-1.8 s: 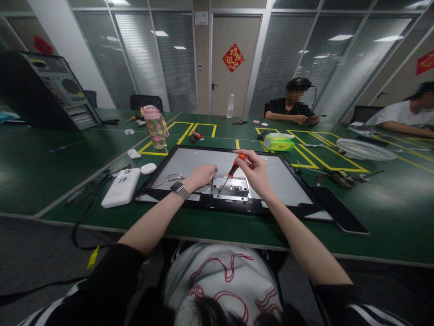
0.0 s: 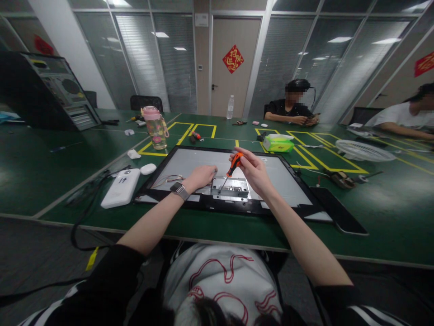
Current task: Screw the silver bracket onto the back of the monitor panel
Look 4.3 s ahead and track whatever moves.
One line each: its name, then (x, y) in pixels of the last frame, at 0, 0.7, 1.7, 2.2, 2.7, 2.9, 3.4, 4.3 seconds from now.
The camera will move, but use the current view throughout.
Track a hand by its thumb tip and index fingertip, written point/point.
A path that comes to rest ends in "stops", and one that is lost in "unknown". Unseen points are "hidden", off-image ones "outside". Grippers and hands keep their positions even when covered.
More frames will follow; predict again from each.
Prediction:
orange and black screwdriver: (231, 171) (232, 171) (245, 170) stops
right hand: (241, 158)/(236, 149) (236, 161)/(234, 153) (244, 160)/(242, 150) (245, 157)/(245, 156) (257, 149)/(252, 154) (255, 148)/(249, 156) (256, 147)/(249, 157) (248, 155)/(246, 150)

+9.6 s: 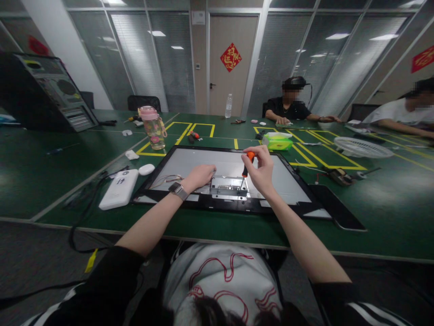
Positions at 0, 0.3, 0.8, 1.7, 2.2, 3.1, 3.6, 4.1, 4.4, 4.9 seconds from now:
orange and black screwdriver: (245, 170) (243, 169) (245, 170) (245, 169) (244, 169) (232, 171) stops
right hand: (244, 155)/(243, 153) (247, 155)/(241, 150) (252, 150)/(243, 148) (245, 154)/(241, 153) (246, 158)/(239, 150) (237, 161)/(236, 151) (233, 165)/(230, 156) (241, 156)/(233, 157) (240, 157)/(233, 155) (241, 156)/(234, 152)

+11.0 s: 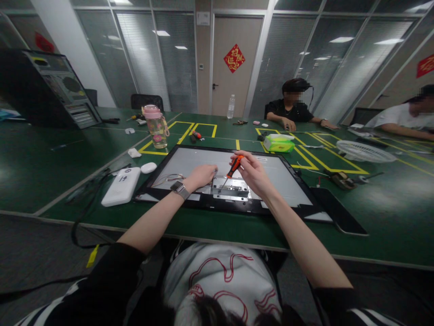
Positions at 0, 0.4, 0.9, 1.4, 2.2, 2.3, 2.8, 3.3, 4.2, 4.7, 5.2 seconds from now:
orange and black screwdriver: (231, 172) (231, 171) (232, 172) (232, 172) (231, 172) (232, 172) (232, 172) (234, 171) (252, 171) stops
right hand: (241, 160)/(237, 154) (239, 160)/(235, 155) (240, 160)/(238, 157) (238, 163)/(235, 157) (234, 166)/(233, 154) (235, 165)/(234, 152) (237, 163)/(234, 150) (240, 163)/(240, 149) (256, 161)/(258, 152) (260, 158)/(251, 153) (262, 157)/(253, 155)

